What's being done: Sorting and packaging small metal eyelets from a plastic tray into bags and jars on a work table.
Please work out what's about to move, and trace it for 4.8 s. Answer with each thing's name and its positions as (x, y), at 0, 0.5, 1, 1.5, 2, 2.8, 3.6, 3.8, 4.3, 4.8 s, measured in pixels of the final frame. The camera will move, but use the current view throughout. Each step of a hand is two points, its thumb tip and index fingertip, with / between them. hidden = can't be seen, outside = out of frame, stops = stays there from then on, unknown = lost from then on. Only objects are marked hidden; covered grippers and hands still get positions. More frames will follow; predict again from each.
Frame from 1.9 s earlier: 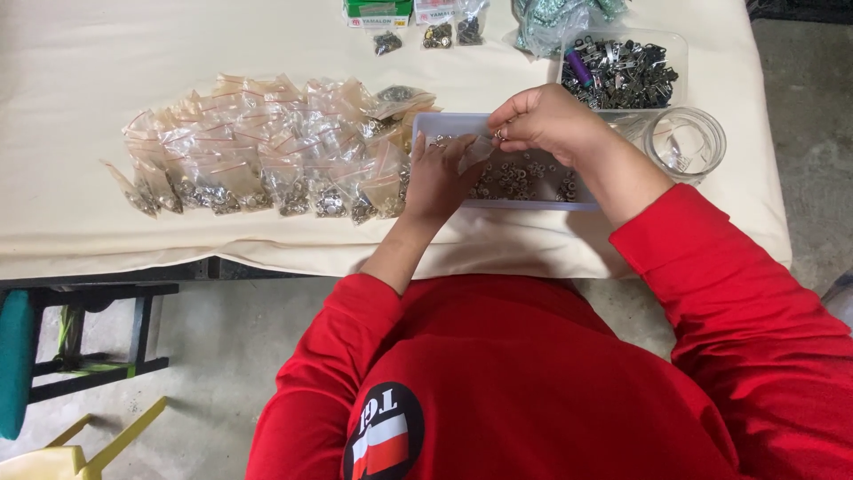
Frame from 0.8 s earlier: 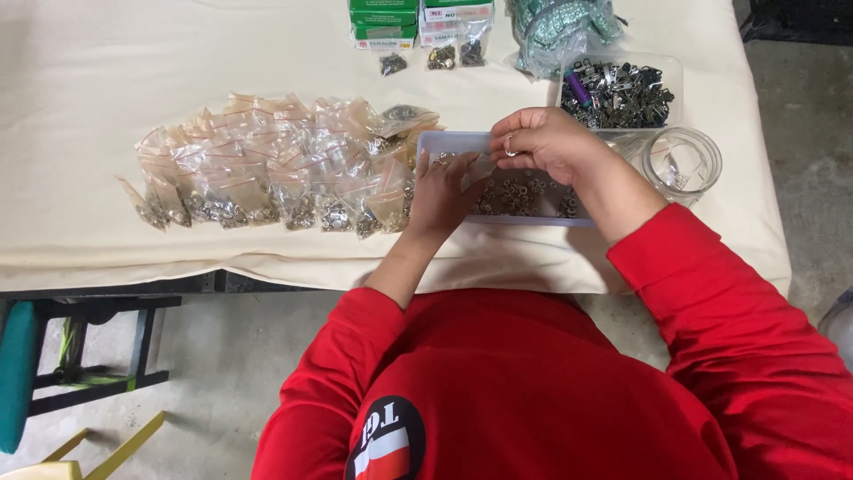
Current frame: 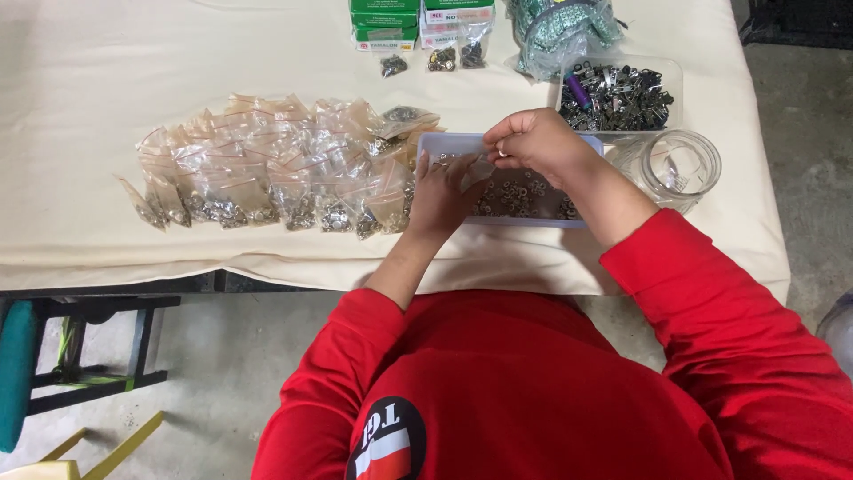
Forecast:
pinch of small metal eyelets: hidden hidden hidden hidden hidden hidden (528, 165) (522, 173) (523, 148) (494, 157)
right hand: (501, 147)/(485, 137) (505, 156)/(484, 149) (501, 156)/(483, 148) (502, 156)/(482, 145) (495, 149)/(469, 146) (517, 207)/(506, 199) (534, 164)/(533, 155) (531, 161)/(526, 159) (519, 159)/(507, 146) (506, 158)/(484, 149)

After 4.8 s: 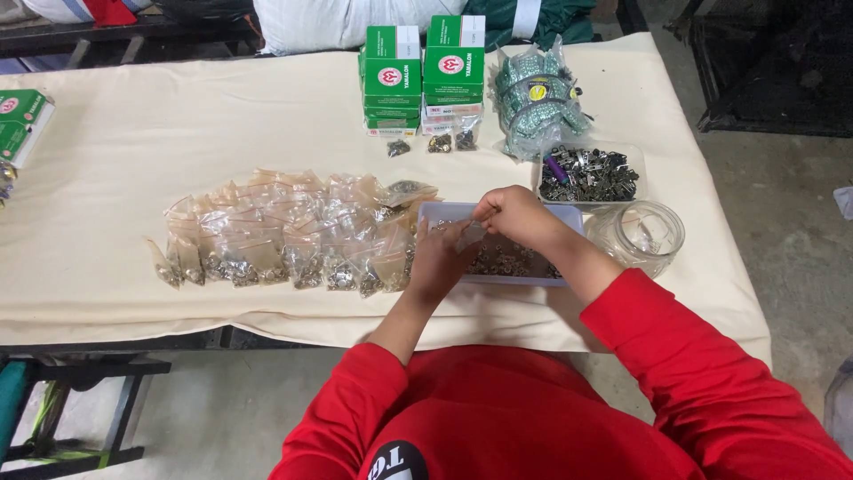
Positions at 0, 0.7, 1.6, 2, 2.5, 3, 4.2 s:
left hand: (484, 246)/(471, 221) (481, 245)/(470, 221) (477, 241)/(468, 218) (463, 232)/(463, 212) (484, 275)/(487, 233) (477, 261)/(483, 238) (470, 237)/(460, 209)
right hand: (495, 223)/(477, 216) (486, 217)/(469, 219) (490, 243)/(483, 241) (495, 253)/(476, 237) (488, 239)/(487, 245) (485, 225)/(473, 227) (510, 211)/(503, 200)

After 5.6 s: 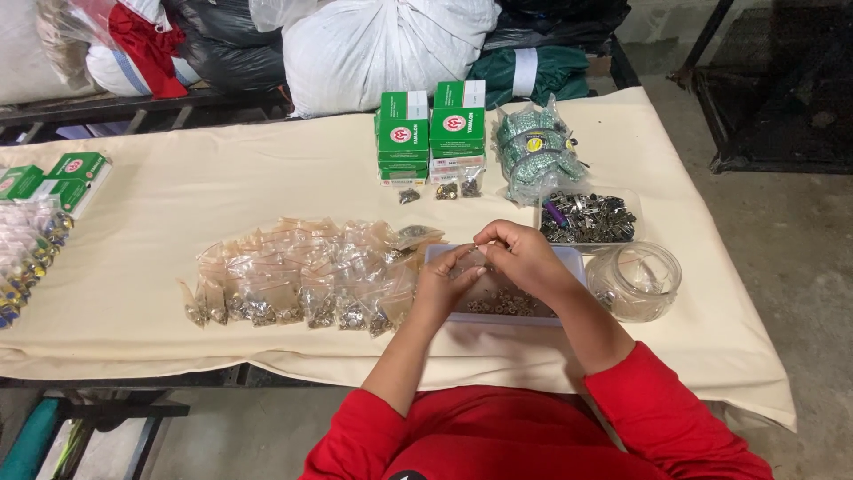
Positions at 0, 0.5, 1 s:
left hand: (484, 272)/(477, 248) (481, 269)/(469, 233) (503, 290)/(504, 258)
right hand: (488, 249)/(478, 243) (502, 250)/(476, 231) (499, 275)/(501, 269)

